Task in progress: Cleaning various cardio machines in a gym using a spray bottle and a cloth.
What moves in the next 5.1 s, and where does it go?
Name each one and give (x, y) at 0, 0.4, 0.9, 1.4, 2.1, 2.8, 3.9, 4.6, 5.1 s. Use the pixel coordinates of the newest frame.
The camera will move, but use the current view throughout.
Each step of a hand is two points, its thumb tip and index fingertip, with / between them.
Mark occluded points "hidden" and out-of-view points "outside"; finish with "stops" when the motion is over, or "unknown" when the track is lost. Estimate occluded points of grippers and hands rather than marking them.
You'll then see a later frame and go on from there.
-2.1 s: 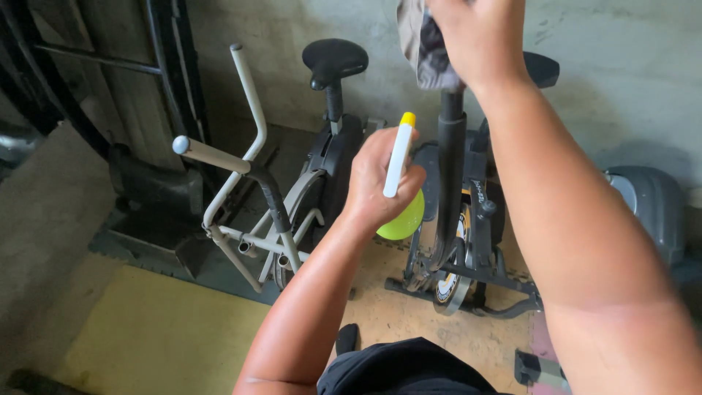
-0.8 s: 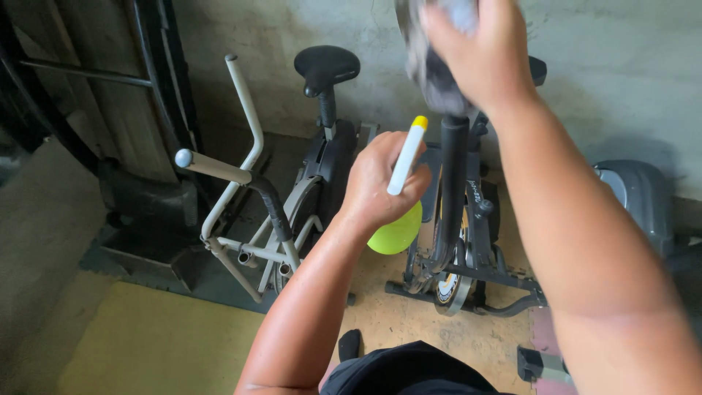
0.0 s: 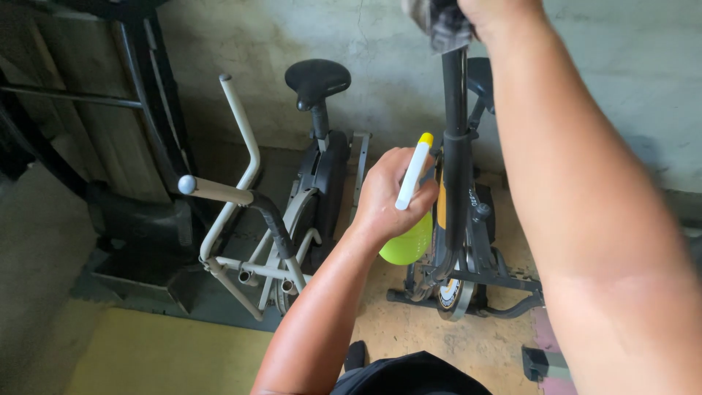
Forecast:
green spray bottle with white and yellow trigger head: (409, 212) (405, 203) (408, 200) (402, 177) (404, 165) (403, 167) (395, 164) stops
gray cleaning cloth: (439, 22) (445, 90) (435, 71) (425, 26) (416, 0) outside outside outside outside
left hand: (430, 188)/(423, 172) (427, 179)/(423, 160) (431, 177)/(427, 155) (423, 149)/(420, 126) (423, 129)/(423, 112) (422, 134)/(421, 113) (420, 135)/(417, 110) (410, 134)/(408, 112) (413, 131)/(411, 107)
right hand: outside/(461, 1) (448, 104)/(445, 85) (426, 70)/(453, 49) (426, 10)/(427, 4) outside outside outside outside outside

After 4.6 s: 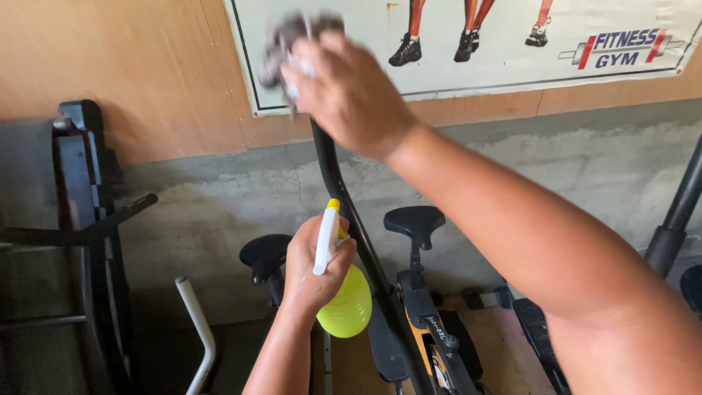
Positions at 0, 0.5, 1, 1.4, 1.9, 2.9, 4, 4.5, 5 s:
green spray bottle with white and yellow trigger head: (340, 274) (340, 272) (338, 278) (333, 267) (324, 274) (354, 280) (384, 318) (387, 336) (391, 369)
gray cleaning cloth: (293, 53) (287, 32) (284, 85) (281, 140) (333, 165) (325, 62) (429, 255) (373, 134) (444, 263)
left hand: (348, 246)/(342, 229) (351, 243)/(344, 223) (350, 254)/(343, 236) (348, 258)/(344, 237) (339, 265)/(334, 233) (367, 252)/(359, 229) (402, 297)/(400, 275) (403, 311)/(399, 290) (406, 346)/(401, 322)
right hand: (298, 104)/(289, 75) (286, 67)/(288, 56) (290, 118)/(280, 103) (298, 170)/(305, 163) (289, 193)/(294, 181) (352, 48)/(322, 61) (433, 280)/(438, 238) (386, 159)/(378, 137) (469, 277)/(452, 263)

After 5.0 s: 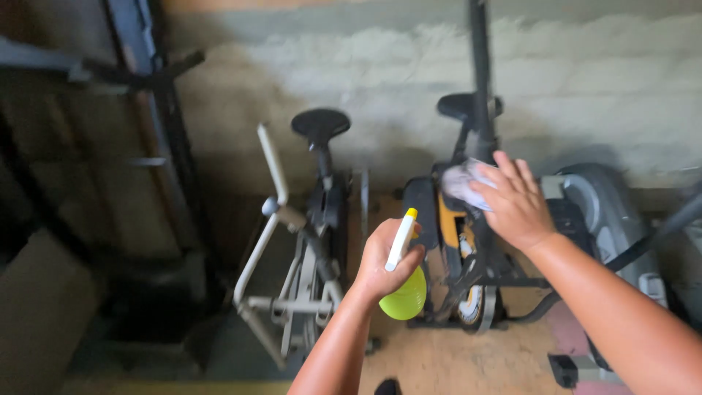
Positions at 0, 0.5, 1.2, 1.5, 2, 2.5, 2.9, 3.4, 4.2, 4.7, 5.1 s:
green spray bottle with white and yellow trigger head: (403, 271) (354, 293) (285, 268) (291, 264) (291, 266) (289, 267) (286, 268) (261, 294) (244, 332) (237, 342) (238, 328)
gray cleaning cloth: (465, 184) (408, 228) (336, 220) (337, 205) (337, 210) (336, 213) (326, 205) (295, 234) (232, 254) (223, 264) (231, 250)
left hand: (419, 253)/(417, 232) (363, 275)/(355, 257) (299, 258)/(299, 239) (303, 258)/(307, 225) (299, 258)/(306, 241) (297, 259)/(306, 248) (293, 262)/(301, 248) (268, 290)/(273, 268) (250, 322)/(238, 300) (244, 329)/(229, 309) (246, 316)/(230, 296)
right hand: (488, 200)/(474, 186) (414, 225)/(409, 218) (331, 238)/(336, 216) (329, 230)/(338, 209) (331, 231)/(338, 206) (333, 231)/(338, 207) (330, 229)/(331, 200) (302, 246)/(291, 222) (245, 264)/(222, 259) (236, 268)/(212, 270) (255, 252)/(225, 256)

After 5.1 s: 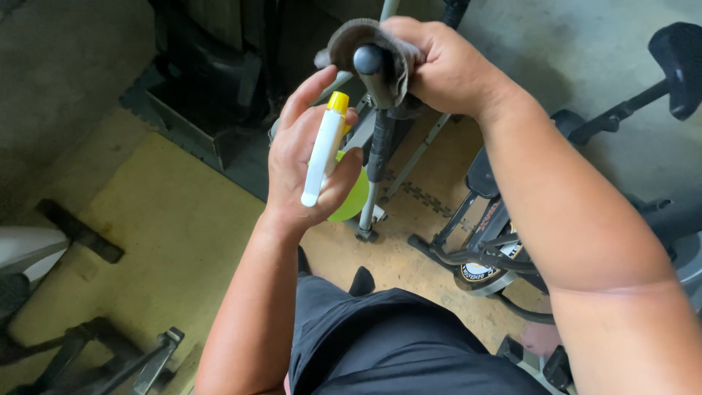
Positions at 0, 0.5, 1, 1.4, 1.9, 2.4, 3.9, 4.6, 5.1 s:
green spray bottle with white and yellow trigger head: (337, 165) (371, 142) (360, 92) (370, 94) (363, 100) (360, 98) (382, 155) (388, 167) (387, 168)
gray cleaning cloth: (371, 57) (441, 92) (483, 42) (463, 104) (441, 114) (440, 99) (418, 199) (422, 182) (417, 191)
left hand: (351, 157)/(351, 120) (383, 137)/(398, 103) (375, 94)/(402, 66) (384, 103)/(429, 74) (382, 101)/(406, 86) (378, 99)/(400, 78) (395, 156)/(418, 144) (400, 166)/(422, 151) (402, 166)/(420, 153)
right hand: (394, 80)/(360, 60) (448, 108)/(413, 81) (488, 82)/outside (440, 136)/(435, 102) (433, 127)/(438, 95) (423, 133)/(434, 100) (424, 206)/(438, 191) (427, 181)/(441, 159) (424, 203)/(439, 178)

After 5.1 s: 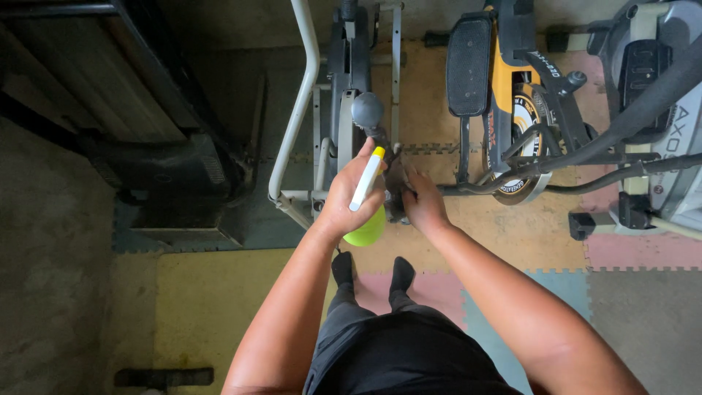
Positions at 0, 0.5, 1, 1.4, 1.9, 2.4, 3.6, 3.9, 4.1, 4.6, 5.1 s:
green spray bottle with white and yellow trigger head: (365, 203) (366, 202) (363, 204) (358, 207) (343, 204) (337, 204) (366, 226) (370, 216) (364, 193) (358, 177) (356, 184)
gray cleaning cloth: (397, 187) (392, 151) (389, 152) (398, 197) (388, 198) (387, 201) (396, 173) (380, 164) (369, 141) (368, 119) (368, 127)
left hand: (377, 190)/(383, 168) (375, 192)/(385, 166) (374, 194)/(384, 169) (369, 200)/(376, 178) (355, 199)/(366, 177) (348, 201)/(365, 182) (375, 219)/(379, 194) (383, 209)/(385, 180) (376, 183)/(371, 155) (375, 184)/(376, 141) (356, 183)/(370, 141)
right hand: (411, 193)/(406, 163) (403, 176)/(392, 138) (393, 161)/(397, 132) (401, 207)/(412, 188) (384, 205)/(400, 184) (388, 209)/(400, 195) (402, 192)/(410, 170) (402, 185)/(399, 159) (369, 200)/(405, 153) (363, 177)/(382, 151) (379, 170)/(379, 160)

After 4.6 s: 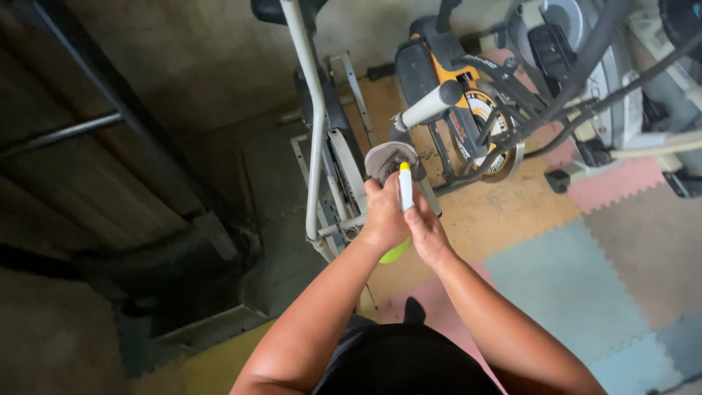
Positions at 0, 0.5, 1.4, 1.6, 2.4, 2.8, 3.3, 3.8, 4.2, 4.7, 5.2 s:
green spray bottle with white and yellow trigger head: (399, 215) (396, 222) (424, 222) (433, 212) (439, 211) (437, 205) (442, 203) (446, 209) (452, 209) (462, 224) (467, 224)
gray cleaning cloth: (389, 161) (394, 168) (346, 125) (402, 152) (382, 144) (392, 124) (384, 135) (406, 156) (400, 135) (410, 168) (419, 193)
left hand: (419, 215)/(403, 178) (402, 220)/(399, 180) (353, 152)/(352, 132) (384, 159)/(397, 128) (387, 165)/(393, 153) (395, 152)/(395, 109) (397, 152)/(398, 140) (414, 153)/(408, 143) (417, 132)/(399, 114) (422, 157)/(409, 150) (425, 177)/(418, 180)
right hand: (407, 213)/(407, 185) (417, 201)/(405, 193) (421, 209)/(433, 185) (429, 202)/(439, 174) (418, 202)/(416, 183) (421, 196)/(419, 172) (427, 196)/(427, 163) (437, 205)/(433, 169) (444, 207)/(438, 172) (456, 222)/(441, 192) (455, 223)/(441, 194)

